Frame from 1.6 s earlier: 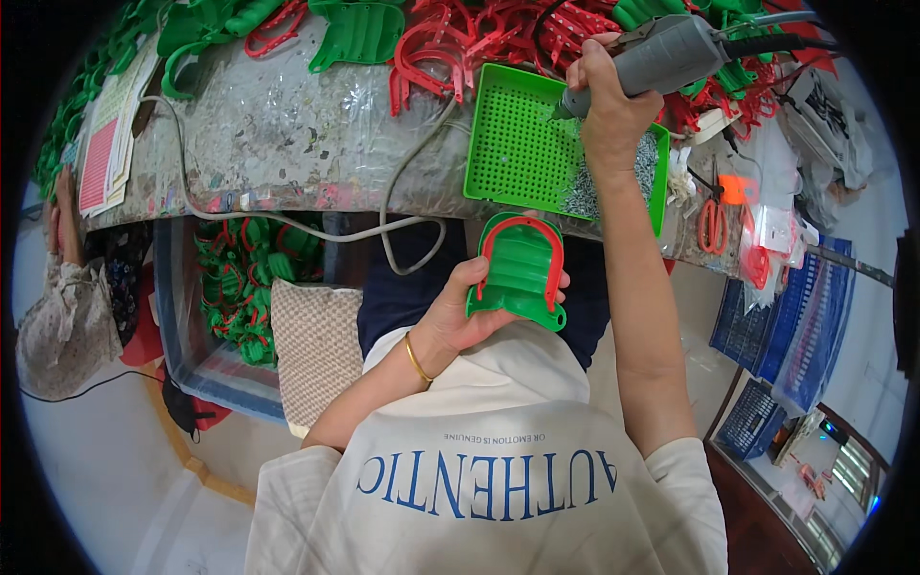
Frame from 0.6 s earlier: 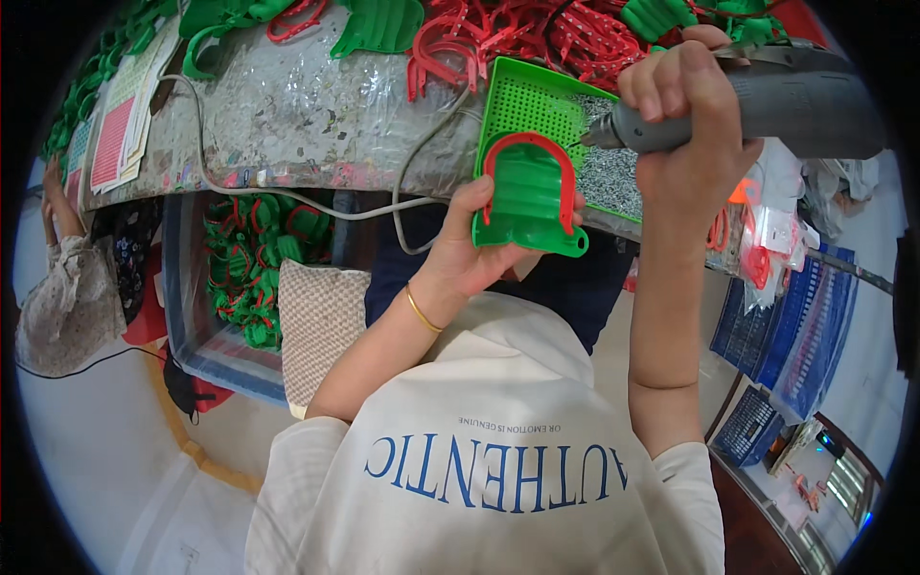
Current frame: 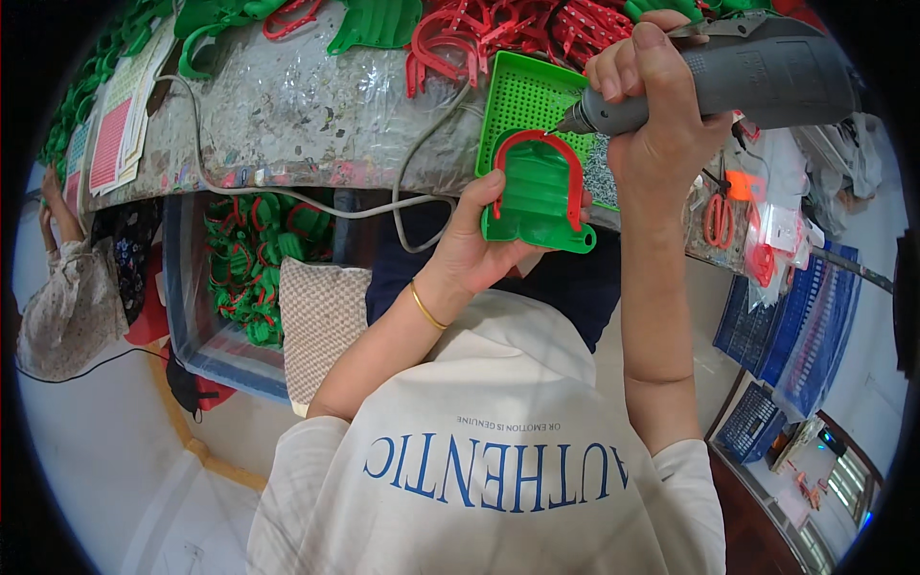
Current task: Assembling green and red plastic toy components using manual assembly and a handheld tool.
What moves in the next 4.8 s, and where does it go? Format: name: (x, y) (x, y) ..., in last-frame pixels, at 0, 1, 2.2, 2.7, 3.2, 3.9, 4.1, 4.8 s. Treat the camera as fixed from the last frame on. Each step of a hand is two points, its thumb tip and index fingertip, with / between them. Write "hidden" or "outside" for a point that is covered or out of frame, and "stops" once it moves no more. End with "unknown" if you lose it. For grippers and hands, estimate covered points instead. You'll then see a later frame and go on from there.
gray electric screwdriver: (719, 83) (749, 86) (703, 63) (740, 158) (730, 158) (781, 150) (700, 58) (662, 51)
right hand: (644, 28)/(652, 12) (691, 21)/(692, 6) (637, 19)/(648, 11) (670, 122)/(660, 93) (658, 126)/(651, 105) (719, 77)/(712, 50) (628, 21)/(634, 14) (594, 30)/(597, 24)

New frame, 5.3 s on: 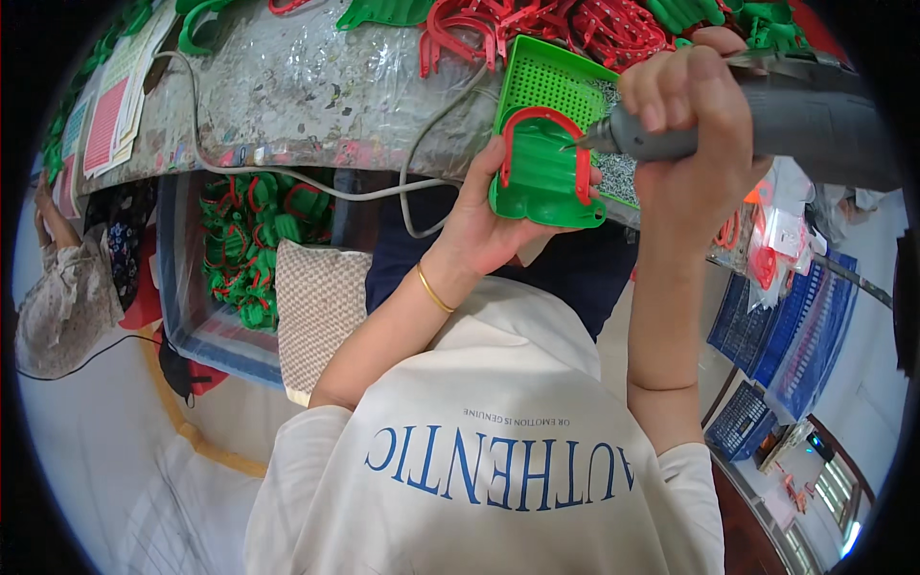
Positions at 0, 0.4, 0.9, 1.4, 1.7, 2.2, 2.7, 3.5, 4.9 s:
green plastic toy part with red arch: (545, 170) (547, 185) (543, 196) (522, 183) (294, 244) hidden hidden hidden hidden
gray electric screwdriver: (762, 124) (735, 156) (705, 179) (818, 194) (820, 76) (792, 43) stops
small white cloth wad: hidden hidden hidden hidden hidden (691, 161) (679, 157) (655, 186) (590, 138)
pile of small silver screws: (617, 165) (617, 165) (617, 165) (617, 165) (617, 165) (617, 165) (617, 165) (617, 165) (598, 134)
left hand: (494, 130)/(571, 141) (509, 137)/(572, 140) (508, 146)/(568, 148) (498, 140)/(550, 146) (237, 249)/(295, 196) (234, 256)/(242, 252) (281, 195)/(272, 176) (493, 174)/(494, 150) (495, 169)/(491, 138)
right hand: (710, 62)/(703, 43) (654, 82)/(648, 58) (642, 116)/(633, 112) (811, 180)/(801, 109) (772, 33)/outside (718, 155)/(718, 138) (686, 163)/(689, 152) (661, 198)/(670, 184) (600, 158)/(598, 142)

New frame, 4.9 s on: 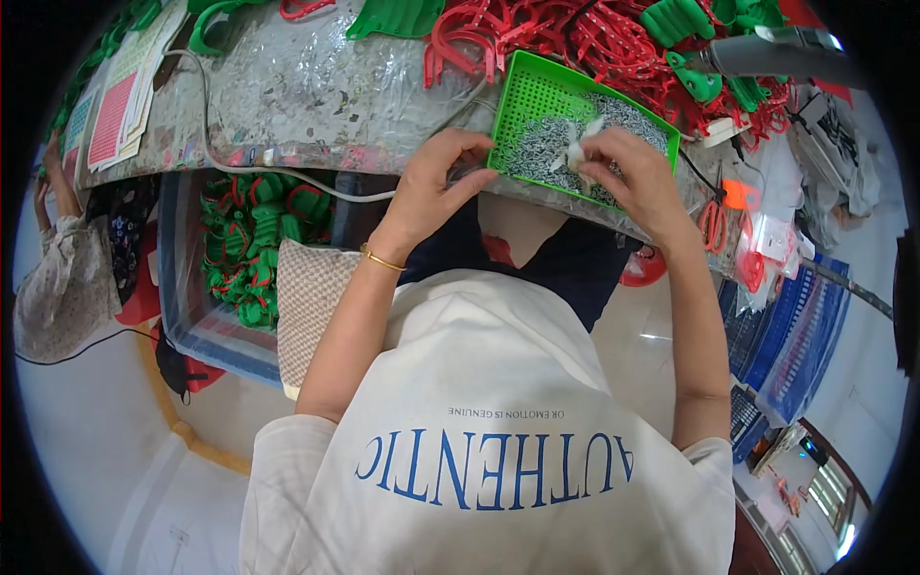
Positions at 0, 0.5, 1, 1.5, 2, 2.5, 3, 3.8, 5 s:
small white cloth wad: (581, 147) (566, 122) (557, 106) (512, 134) (563, 121) (546, 106) (532, 122) (560, 119) (564, 114)
right hand: (588, 165)/(587, 151) (575, 136)/(577, 124) (556, 118)/(562, 106) (539, 152)/(534, 139) (573, 135)/(570, 123) (552, 121)/(550, 110) (539, 132)/(538, 119) (564, 130)/(562, 116) (567, 129)/(563, 117)

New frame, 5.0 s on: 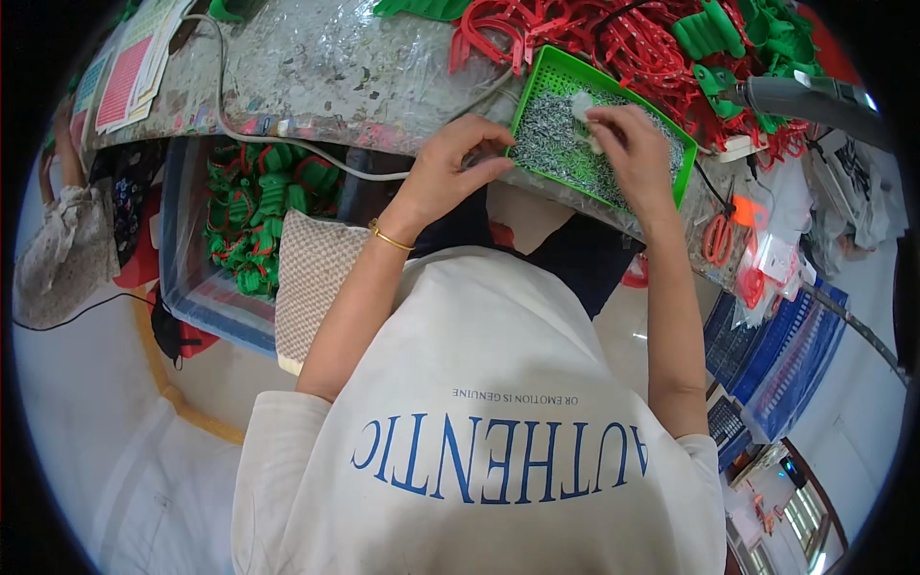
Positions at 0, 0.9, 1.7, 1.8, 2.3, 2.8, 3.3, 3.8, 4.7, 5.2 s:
small white cloth wad: (584, 112) (511, 153) (548, 102) (543, 114) (547, 111) (570, 90) (595, 98) (548, 94) (532, 112) (582, 118)
pile of small silver screws: (592, 147) (603, 140) (614, 146) (610, 143) (611, 141) (594, 143) (586, 141) (605, 143) (607, 144) (588, 139)
right hand: (585, 128)/(582, 115) (529, 158)/(520, 146) (561, 116)/(559, 102) (559, 123)/(556, 111) (553, 125)/(548, 112) (579, 104)/(580, 95) (597, 109)/(596, 100) (564, 107)/(565, 97) (549, 133)/(543, 121) (592, 134)/(590, 125)

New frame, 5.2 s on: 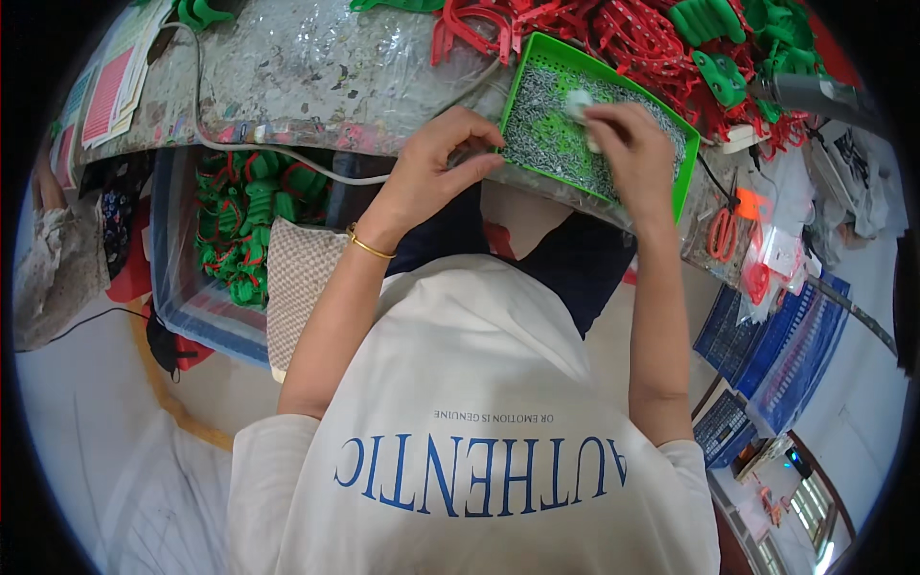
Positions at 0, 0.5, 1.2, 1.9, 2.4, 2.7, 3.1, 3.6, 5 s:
small white cloth wad: (579, 109) (538, 101) (582, 88) (530, 126) (553, 130) (560, 139) (575, 143) (564, 140) (528, 129)
pile of small silver screws: (586, 132) (595, 130) (594, 133) (606, 128) (600, 127) stops
right hand: (591, 126)/(588, 117) (558, 125)/(553, 114) (592, 108)/(591, 94) (558, 145)/(554, 132) (566, 155)/(559, 144) (570, 163)/(563, 153) (578, 163)/(574, 151) (579, 158)/(575, 147) (545, 155)/(536, 144)

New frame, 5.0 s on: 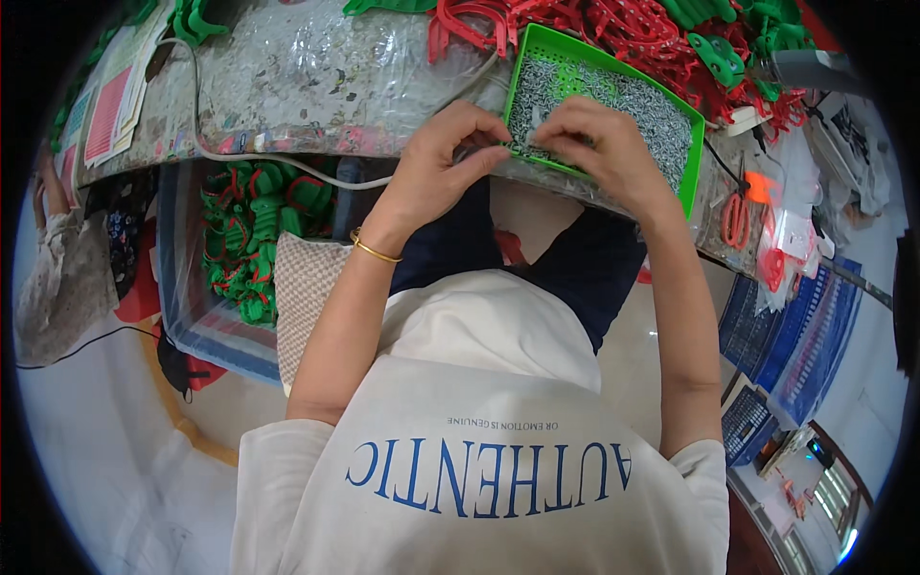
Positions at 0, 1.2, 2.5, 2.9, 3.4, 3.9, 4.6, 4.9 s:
small white cloth wad: (536, 124) (536, 93) (566, 56) (603, 86) (551, 61) (565, 60) (555, 84) (568, 74)
right hand: (555, 149)/(545, 139) (543, 105)/(542, 93) (560, 67)/(559, 54) (607, 88)/(609, 79) (569, 68)/(565, 57) (574, 66)/(573, 55) (560, 91)/(555, 79) (585, 72)/(579, 59)

